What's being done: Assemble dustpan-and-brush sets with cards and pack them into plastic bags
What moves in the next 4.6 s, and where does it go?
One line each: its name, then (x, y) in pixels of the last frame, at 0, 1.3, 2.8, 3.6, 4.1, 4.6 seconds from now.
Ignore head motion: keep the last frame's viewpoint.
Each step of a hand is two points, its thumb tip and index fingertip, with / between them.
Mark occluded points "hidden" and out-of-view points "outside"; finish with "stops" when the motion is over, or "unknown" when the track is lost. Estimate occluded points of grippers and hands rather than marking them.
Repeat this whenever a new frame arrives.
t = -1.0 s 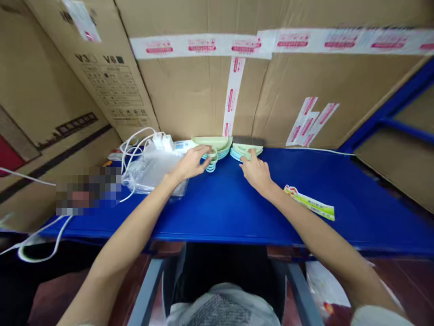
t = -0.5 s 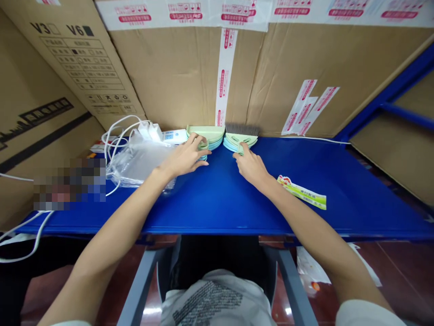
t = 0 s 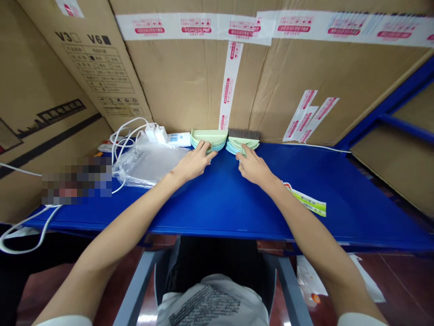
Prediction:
stack of yellow-green label cards: (307, 202) (307, 202) (275, 168) (279, 177) (281, 183) (274, 185)
left hand: (209, 161)/(216, 153) (207, 162)/(219, 150) (209, 157)/(221, 139) (210, 154)/(215, 135) (209, 151)/(211, 134) (208, 150)/(212, 135)
right hand: (242, 163)/(236, 156) (244, 162)/(240, 161) (275, 173)/(261, 152) (268, 170)/(263, 161) (271, 170)/(272, 165) (266, 170)/(269, 167)

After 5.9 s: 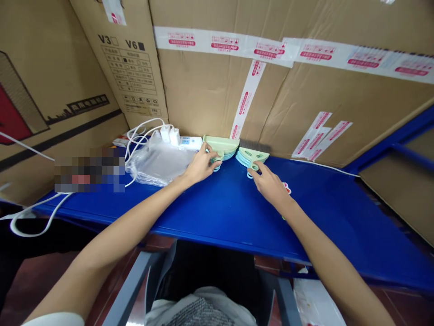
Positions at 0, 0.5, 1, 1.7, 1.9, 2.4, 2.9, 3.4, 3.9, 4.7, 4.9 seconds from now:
green dustpan: (221, 146) (220, 129) (235, 209) (249, 205) (248, 204) (203, 217) (206, 194) stops
green dustpan: hidden (222, 135) (236, 216) (249, 211) (252, 210) (252, 209) (258, 206) (257, 203) stops
stack of yellow-green label cards: (285, 197) (285, 197) (285, 197) (285, 197) (285, 197) (285, 197) (285, 197) (289, 204) (292, 205) (298, 211) (296, 213)
left hand: (222, 161)/(218, 160) (216, 141)/(211, 148) (198, 265)/(220, 269) (243, 248)/(250, 245) (240, 248)/(250, 248) (178, 274)/(194, 276) (195, 231)/(203, 230) (224, 208)/(232, 204) (227, 162)/(227, 163) (220, 163)/(221, 166) (221, 180)/(224, 179)
right hand: (256, 176)/(248, 171) (251, 180)/(251, 157) (250, 173)/(246, 162) (254, 170)/(249, 160) (264, 163)/(256, 158) (258, 202)/(255, 189) (268, 203)/(266, 189) (283, 188)/(278, 181) (286, 190)/(281, 187) (282, 191)/(283, 189) (279, 181)/(282, 180)

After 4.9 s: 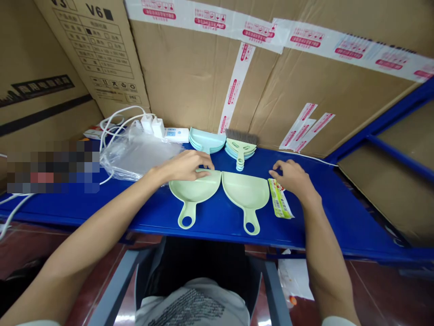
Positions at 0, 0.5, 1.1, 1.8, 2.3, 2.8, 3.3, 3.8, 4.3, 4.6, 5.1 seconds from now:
green hand brush: (241, 147) (241, 147) (240, 147) (192, 185) (240, 185) (249, 190) stops
green hand brush: hidden hidden hidden (187, 189) (189, 185) (197, 183) stops
right hand: (267, 172)/(270, 171) (248, 184)/(246, 175) (242, 159)/(242, 161) (196, 214)/(192, 213) (250, 211)/(238, 201) (258, 227)/(247, 214) (254, 219)/(241, 208) (251, 219)/(239, 209) (261, 208)/(242, 193) (261, 208)/(239, 195) (265, 209)/(242, 199)

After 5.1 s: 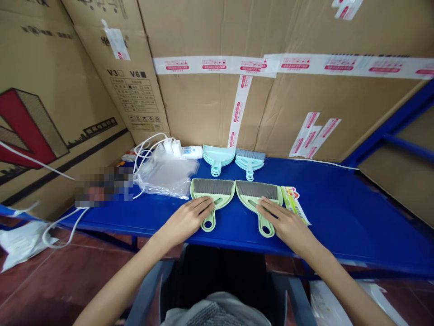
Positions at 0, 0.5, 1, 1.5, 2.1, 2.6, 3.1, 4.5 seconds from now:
stack of yellow-green label cards: (294, 205) (294, 205) (300, 211) (302, 215) stops
yellow-green label card: hidden hidden hidden (311, 201) (213, 165) (214, 187) (216, 189) (218, 190)
yellow-green label card: hidden hidden hidden (319, 195) (231, 164) (265, 181) (260, 191) (262, 193)
left hand: (199, 213)/(215, 207) (203, 243)/(218, 207) (193, 217)/(211, 195) (200, 144)/(207, 157) (217, 171)/(221, 160) (211, 187)/(213, 181) (213, 193)/(220, 189) (198, 162)/(199, 163)
right hand: (278, 218)/(255, 208) (294, 202)/(297, 186) (290, 206)/(298, 183) (303, 194)/(306, 175) (223, 162)/(228, 148) (263, 177)/(268, 179) (266, 189)/(262, 182) (264, 177)/(258, 176)

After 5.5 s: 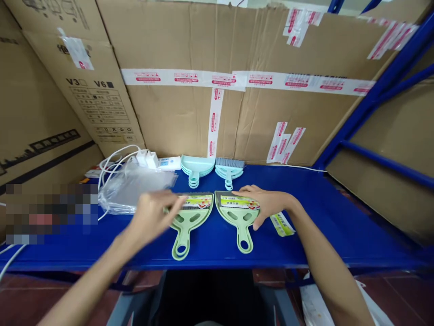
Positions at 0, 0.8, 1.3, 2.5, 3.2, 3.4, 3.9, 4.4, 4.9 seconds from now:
green dustpan: (237, 213) (249, 216) (258, 193) (248, 171) (256, 162) (260, 160) (242, 185) (220, 180) (206, 178)
green hand brush: (237, 211) (249, 213) (259, 190) (248, 169) (256, 161) (261, 159) (242, 184) (220, 179) (205, 177)
yellow-green label card: (239, 203) (249, 204) (262, 184) (254, 168) (264, 161) (268, 158) (250, 179) (225, 168) (217, 174)
clear plastic bag: hidden hidden hidden (141, 194) (187, 195) (208, 220) (209, 237) (209, 222) (176, 216)
left hand: (191, 202)/(181, 218) (235, 264)/(248, 254) (185, 205)/(183, 189) (123, 186)/(116, 189) (180, 156)/(181, 161) (209, 183)/(208, 189) (212, 198)/(211, 199) (206, 184)/(208, 185) (137, 141)/(143, 130)
right hand: (256, 232)/(231, 192) (244, 199)/(242, 198) (255, 181)/(255, 176) (252, 168)/(259, 164) (260, 161)/(265, 159) (265, 158)/(273, 157) (245, 176)/(252, 169) (222, 171)/(225, 159) (217, 170)/(227, 168)

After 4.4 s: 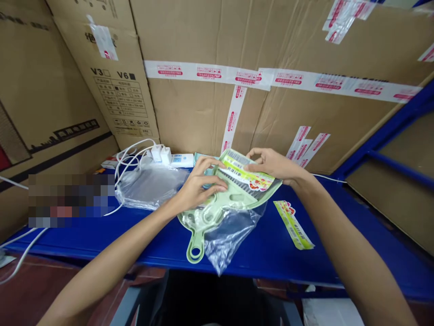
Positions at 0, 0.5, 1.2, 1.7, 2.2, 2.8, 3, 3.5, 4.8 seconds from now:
green dustpan: (241, 186) (224, 182) (251, 169) (245, 172) (241, 176) (237, 180) (236, 179) (238, 175) (236, 187)
green hand brush: (241, 185) (224, 181) (251, 168) (245, 171) (241, 175) (237, 179) (236, 178) (238, 175) (236, 186)
yellow-green label card: (245, 173) (236, 178) (260, 170) (256, 173) (253, 175) (250, 176) (250, 179) (253, 177) (248, 188)
clear plastic bag: (225, 228) (192, 218) (209, 175) (206, 174) (213, 180) (223, 179) (223, 176) (225, 174) (224, 185)
left hand: (226, 189)/(227, 189) (163, 139)/(167, 128) (194, 164)/(209, 153) (182, 147)/(209, 154) (207, 176)/(217, 158) (210, 175)/(212, 161) (206, 168)/(211, 156) (210, 169)/(213, 161) (214, 176)/(218, 171)
right hand: (243, 176)/(246, 163) (237, 174)/(246, 173) (263, 168)/(274, 170) (259, 171)/(269, 170) (256, 173)/(264, 171) (248, 182)/(251, 163) (246, 188)/(248, 162) (248, 185)/(258, 156) (242, 200)/(244, 166)

